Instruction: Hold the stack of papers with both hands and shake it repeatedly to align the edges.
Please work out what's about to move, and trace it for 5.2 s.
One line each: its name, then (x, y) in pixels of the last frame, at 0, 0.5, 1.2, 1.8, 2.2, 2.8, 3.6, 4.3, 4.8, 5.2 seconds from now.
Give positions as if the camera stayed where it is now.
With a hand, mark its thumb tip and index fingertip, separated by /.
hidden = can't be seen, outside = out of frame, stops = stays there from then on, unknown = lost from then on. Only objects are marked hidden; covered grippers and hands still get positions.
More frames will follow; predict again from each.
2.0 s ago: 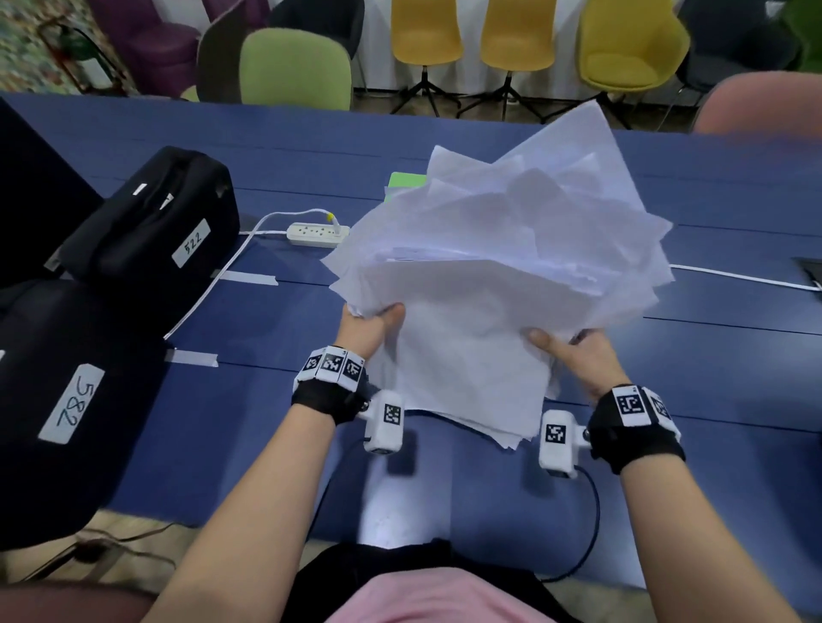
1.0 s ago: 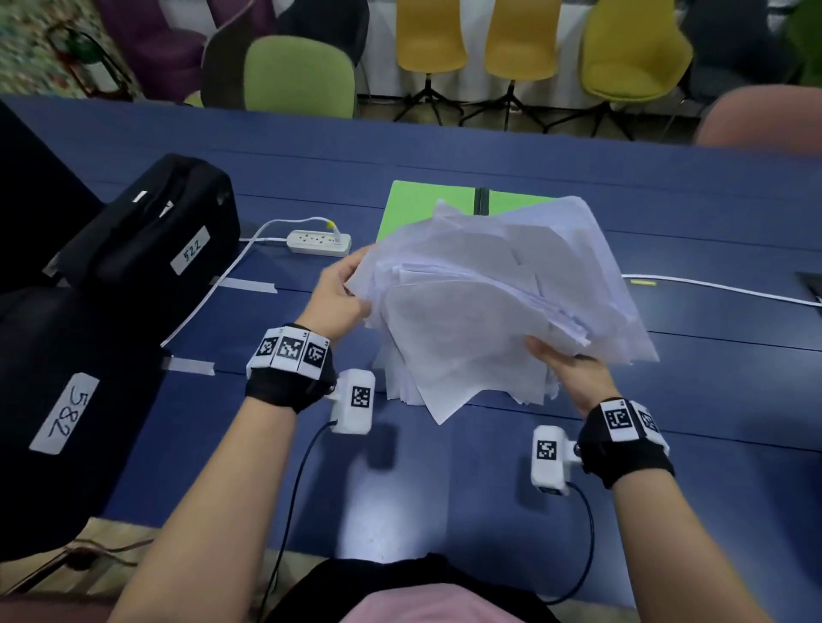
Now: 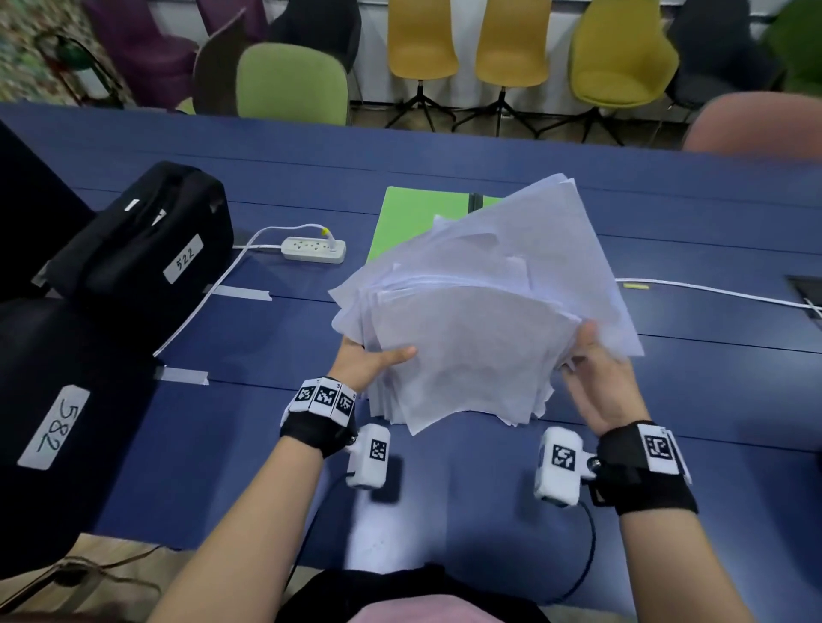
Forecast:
stack of white papers: (483, 312) (497, 310) (501, 315) (490, 308) (499, 330) (475, 340) (482, 312) (501, 313) (487, 311) (484, 323)
left hand: (413, 354)/(393, 322) (433, 354)/(408, 344) (429, 346)/(417, 316) (428, 338)/(406, 305) (422, 361)/(424, 326) (423, 343)/(419, 329) (436, 349)/(423, 308) (443, 319)/(434, 291) (439, 301)/(431, 279) (439, 337)/(436, 293)
right hand: (583, 314)/(566, 310) (679, 274)/(671, 266) (660, 286)/(637, 266) (549, 366)/(585, 298) (537, 356)/(541, 344) (515, 360)/(522, 343) (506, 353)/(515, 339) (609, 295)/(594, 304) (555, 296)/(552, 268) (570, 276)/(558, 255)

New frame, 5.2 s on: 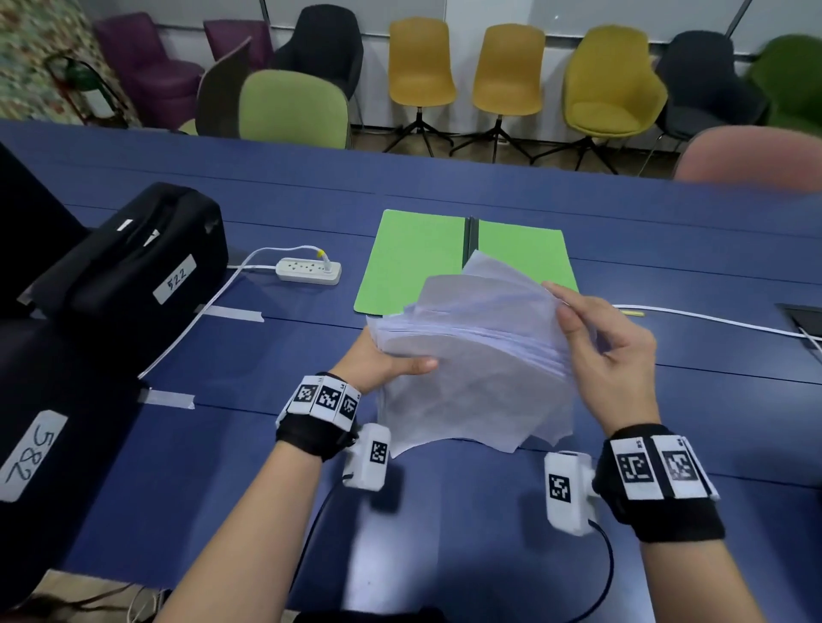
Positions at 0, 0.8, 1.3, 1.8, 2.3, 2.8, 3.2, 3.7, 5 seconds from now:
stack of white papers: (478, 353) (464, 368) (472, 382) (482, 337) (488, 347) (495, 338) (490, 341) (477, 353) (501, 345)
left hand: (431, 366)/(430, 320) (442, 358)/(440, 341) (411, 352)/(406, 326) (439, 330)/(432, 317) (435, 278)/(418, 314) (430, 251)/(401, 312) (435, 248)/(402, 303) (410, 256)/(407, 297) (465, 281)/(442, 285)
right hand: (564, 308)/(552, 287) (477, 316)/(465, 314) (521, 392)/(533, 351) (524, 340)/(536, 319) (569, 307)/(577, 303) (571, 299)/(581, 302) (563, 300)/(572, 293) (488, 349)/(548, 269) (561, 315)/(563, 317)

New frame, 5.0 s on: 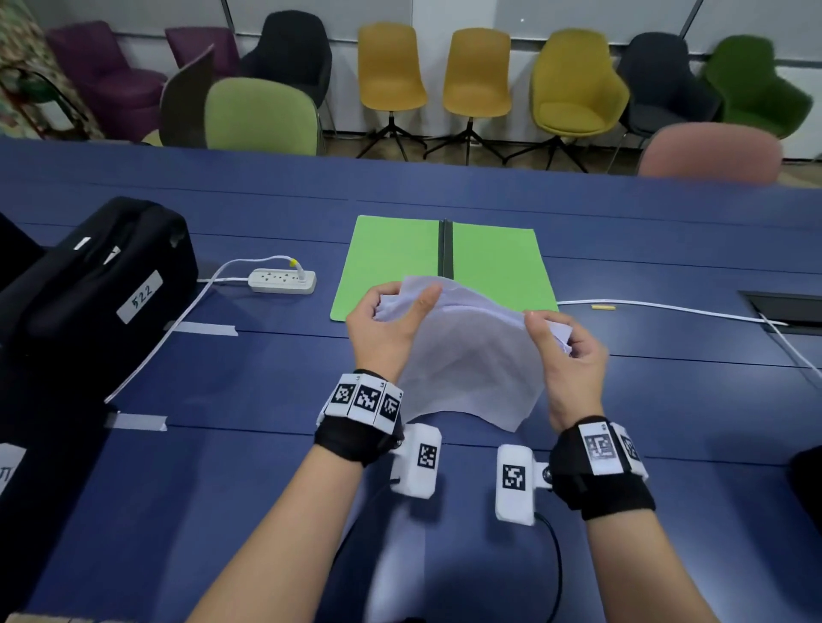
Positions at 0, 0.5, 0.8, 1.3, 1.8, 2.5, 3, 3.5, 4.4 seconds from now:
stack of white papers: (473, 349) (476, 346) (481, 359) (463, 363) (457, 365) (450, 359) (457, 362) (455, 360) (453, 375)
left hand: (434, 287)/(411, 292) (439, 298)/(441, 247) (459, 294)/(458, 297) (422, 293)/(371, 267) (383, 270)/(383, 289) (409, 302)/(395, 323) (398, 291)/(376, 326) (397, 285)/(386, 314) (374, 312)/(384, 291)
right hand: (529, 316)/(531, 318) (505, 341)/(527, 310) (514, 337)/(528, 310) (506, 345)/(519, 333) (509, 335)/(510, 332) (524, 303)/(505, 313) (532, 308)/(531, 320) (514, 316)/(523, 302) (500, 365)/(505, 343)

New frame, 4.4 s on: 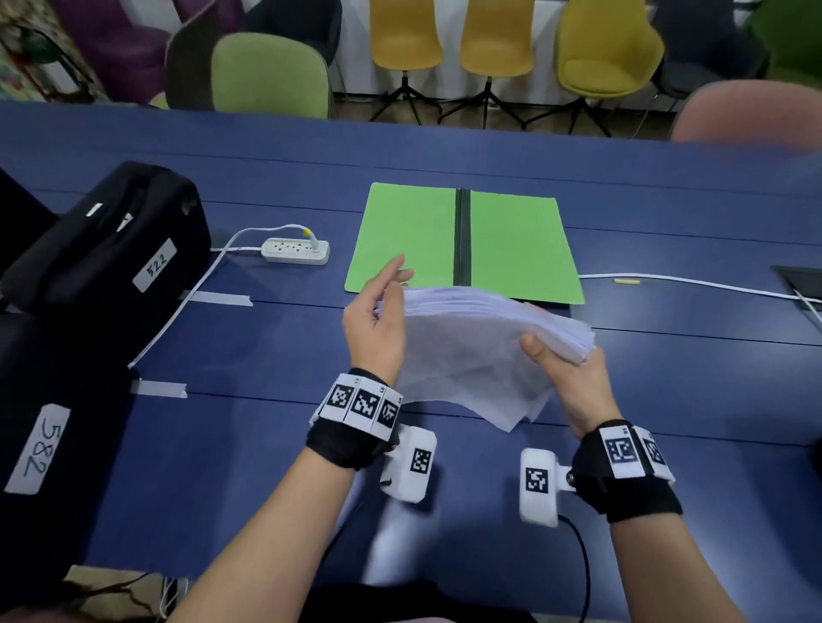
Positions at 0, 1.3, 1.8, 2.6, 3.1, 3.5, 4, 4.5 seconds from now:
stack of white papers: (475, 349) (477, 276) (455, 358) (457, 360) (457, 358) (455, 358) (456, 363) (449, 367)
left hand: (395, 283)/(404, 261) (359, 282)/(364, 272) (375, 304)/(362, 309) (374, 308)/(356, 317) (374, 302)/(360, 317) (378, 300)/(368, 312) (383, 295)/(372, 315) (379, 304)/(346, 316)
right hand: (524, 339)/(531, 317) (547, 325)/(549, 319) (519, 361)/(527, 352) (541, 338)/(541, 336) (540, 341)/(551, 341) (528, 342)/(539, 333) (517, 367)/(522, 358) (507, 368)/(513, 351)

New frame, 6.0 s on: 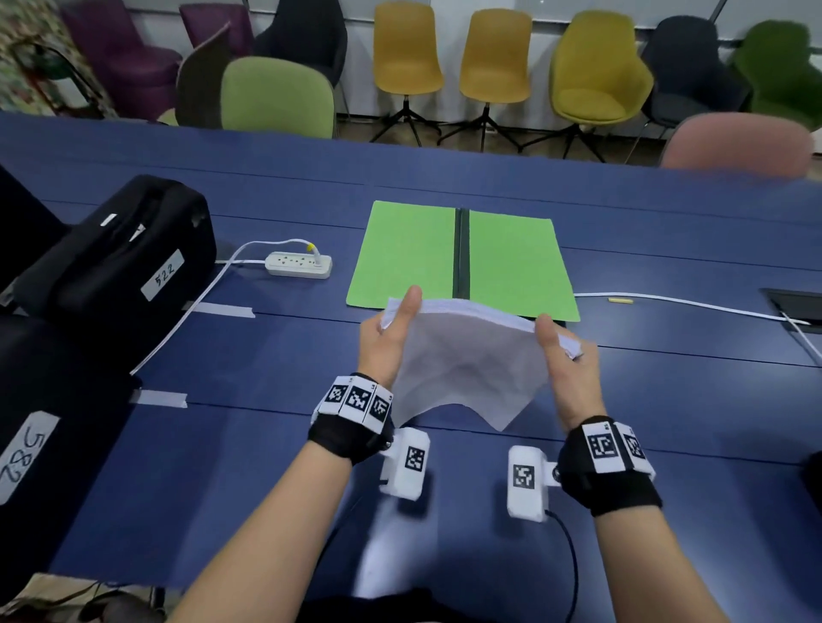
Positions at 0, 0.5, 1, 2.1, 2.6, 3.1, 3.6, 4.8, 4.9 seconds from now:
stack of white papers: (469, 357) (470, 354) (472, 365) (462, 378) (458, 388) (478, 320) (471, 358) (475, 337) (475, 327)
left hand: (419, 292)/(416, 323) (445, 286)/(441, 305) (435, 310)/(435, 307) (400, 350)/(392, 351) (442, 329)/(417, 328) (400, 285)/(382, 258) (427, 290)/(402, 327) (440, 306)/(439, 297) (432, 302)/(430, 291)
right hand: (537, 316)/(541, 358) (512, 326)/(509, 310) (517, 334)/(514, 323) (519, 383)/(522, 377) (504, 365)/(508, 356) (545, 321)/(534, 326) (537, 321)/(520, 324) (518, 309)/(515, 309) (520, 304)/(520, 305)

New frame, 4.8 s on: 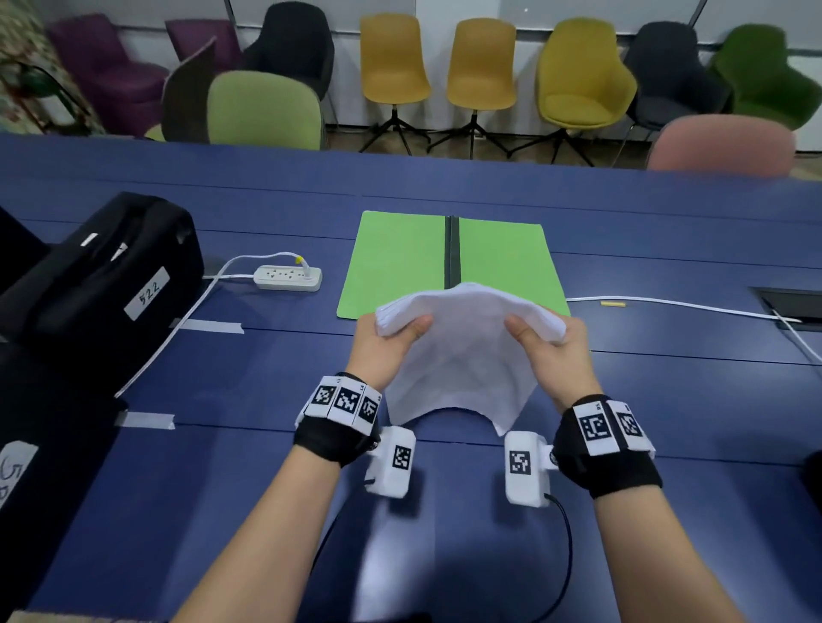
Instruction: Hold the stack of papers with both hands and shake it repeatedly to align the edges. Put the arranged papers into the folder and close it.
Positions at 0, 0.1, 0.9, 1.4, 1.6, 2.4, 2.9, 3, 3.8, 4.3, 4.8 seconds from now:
stack of white papers: (465, 349) (464, 340) (464, 383) (462, 393) (460, 391) (465, 389) (472, 370) (457, 379) (384, 396) (374, 394) (352, 345)
green folder with black spine: (452, 266) (452, 266) (452, 266) (452, 266) (452, 266) (452, 266) (452, 266) (452, 266) (445, 252) (444, 261) (447, 333)
left hand: (428, 318)/(427, 309) (420, 315)/(417, 304) (422, 383)/(422, 371) (415, 311)/(420, 330) (412, 309)/(407, 341) (433, 381)/(429, 375) (421, 395)/(422, 390) (411, 406)/(411, 401) (343, 420)/(343, 417) (332, 411)/(325, 414) (310, 387)/(317, 385)
right hand: (507, 320)/(504, 320) (509, 314)/(508, 316) (489, 397)/(502, 377) (526, 340)/(504, 347) (514, 340)/(504, 342) (491, 405)/(511, 397) (509, 359)/(507, 363) (493, 359)/(493, 361) (523, 319)/(538, 332) (527, 337)/(570, 342) (527, 443)/(530, 448)

